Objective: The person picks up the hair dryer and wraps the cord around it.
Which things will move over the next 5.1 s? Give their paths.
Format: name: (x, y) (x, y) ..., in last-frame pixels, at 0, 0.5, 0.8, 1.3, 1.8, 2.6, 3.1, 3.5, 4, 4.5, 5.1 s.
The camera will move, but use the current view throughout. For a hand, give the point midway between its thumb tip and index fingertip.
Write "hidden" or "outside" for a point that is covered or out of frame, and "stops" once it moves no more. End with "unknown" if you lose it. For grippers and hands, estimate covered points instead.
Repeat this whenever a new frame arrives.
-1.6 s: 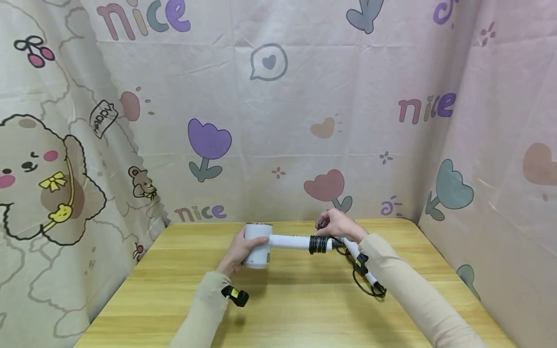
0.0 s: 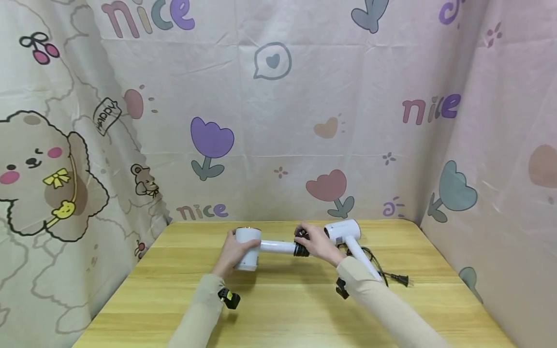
white hair dryer with black cord: (269, 246) (260, 250) stops
left hand: (243, 237) (238, 243) (237, 246) (234, 246) (234, 246) (233, 246) (241, 240) (254, 243) (261, 245) (259, 246) (267, 250)
right hand: (289, 240) (277, 251) (277, 252) (278, 246) (280, 247) (282, 248) (302, 240) (323, 231) (332, 233) (347, 236) (362, 242)

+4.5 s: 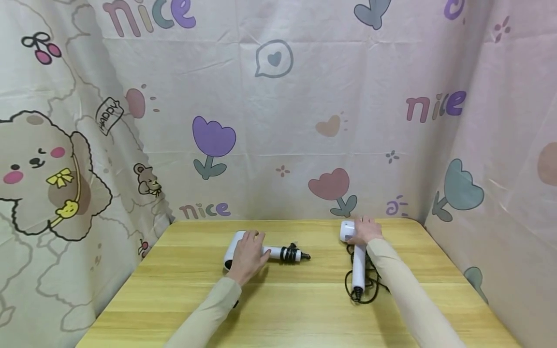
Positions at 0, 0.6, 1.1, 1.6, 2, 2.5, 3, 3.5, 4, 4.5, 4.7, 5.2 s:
white hair dryer with black cord: (359, 250) (363, 255) (361, 231) (348, 226) (341, 225) (348, 220) (352, 225) (347, 231) (341, 224) (339, 224) (340, 219) (350, 219)
left hand: (261, 245) (269, 249) (291, 243) (294, 221) (289, 223) (297, 231) (308, 231) (307, 219) (298, 216) (298, 219) (292, 227) (297, 229)
right hand: (350, 235) (366, 242) (366, 223) (357, 218) (352, 216) (360, 206) (361, 213) (354, 222) (350, 216) (350, 214) (353, 211) (360, 207)

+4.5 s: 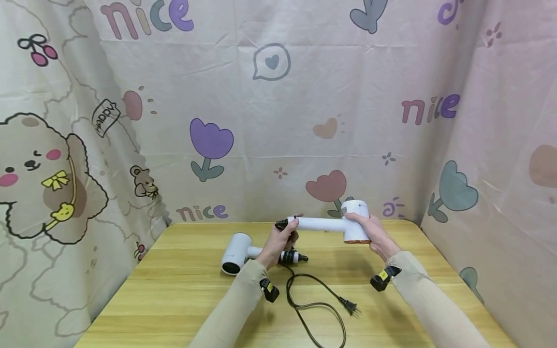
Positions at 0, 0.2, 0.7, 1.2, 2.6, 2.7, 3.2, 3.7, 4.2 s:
white hair dryer with black cord: (337, 225) (338, 220) (347, 220) (351, 228) (357, 215) (356, 216) (357, 221) (360, 233) (363, 235)
left hand: (296, 220) (290, 228) (295, 231) (291, 221) (306, 238) (306, 239) (303, 237) (303, 233) (301, 230)
right hand: (347, 215) (350, 212) (357, 208) (359, 214) (371, 204) (370, 204) (371, 202) (368, 215) (372, 220)

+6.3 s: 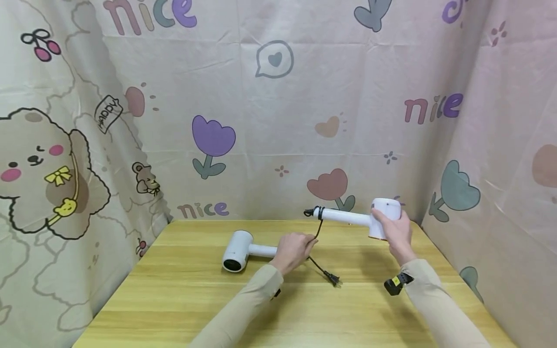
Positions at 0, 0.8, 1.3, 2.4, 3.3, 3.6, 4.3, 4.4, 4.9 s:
white hair dryer with black cord: (364, 219) (363, 232) (368, 235) (369, 222) (362, 219) (363, 220) (362, 227) stops
left hand: (311, 244) (309, 231) (314, 233) (310, 229) (309, 242) (307, 237) (303, 230) stops
right hand: (380, 209) (372, 211) (377, 216) (385, 212) (375, 206) (377, 203) (367, 206) stops

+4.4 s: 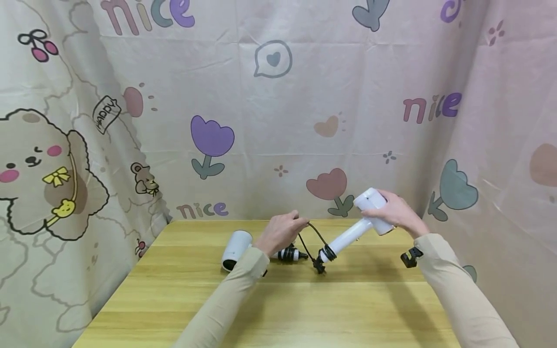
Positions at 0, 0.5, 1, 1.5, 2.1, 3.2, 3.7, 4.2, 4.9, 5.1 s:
white hair dryer with black cord: (360, 227) (361, 229) (367, 227) (366, 216) (361, 215) (372, 229) (373, 238) (377, 232) (372, 216) (373, 217)
left hand: (304, 228) (304, 230) (313, 234) (313, 233) (310, 246) (302, 232) (304, 227) (306, 230) (318, 247) (320, 248)
right hand: (363, 206) (363, 207) (374, 207) (376, 208) (375, 203) (380, 206) (378, 219) (387, 218) (389, 213) (392, 211)

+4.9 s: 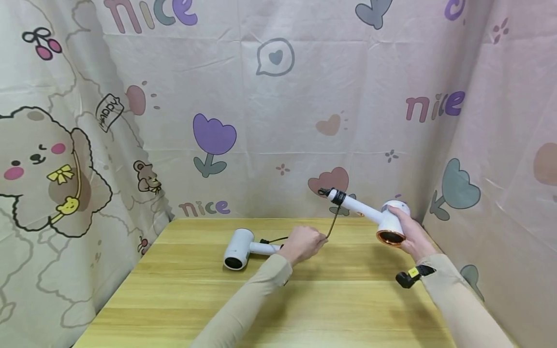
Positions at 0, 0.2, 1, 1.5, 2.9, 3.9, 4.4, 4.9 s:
white hair dryer with black cord: (374, 215) (375, 216) (369, 220) (371, 233) (374, 214) (366, 230) (357, 239) (359, 243)
left hand: (320, 245) (322, 246) (314, 224) (311, 220) (312, 233) (312, 239) (310, 222) (300, 217)
right hand: (390, 212) (394, 210) (379, 199) (377, 213) (386, 214) (379, 217) (364, 222) (364, 226)

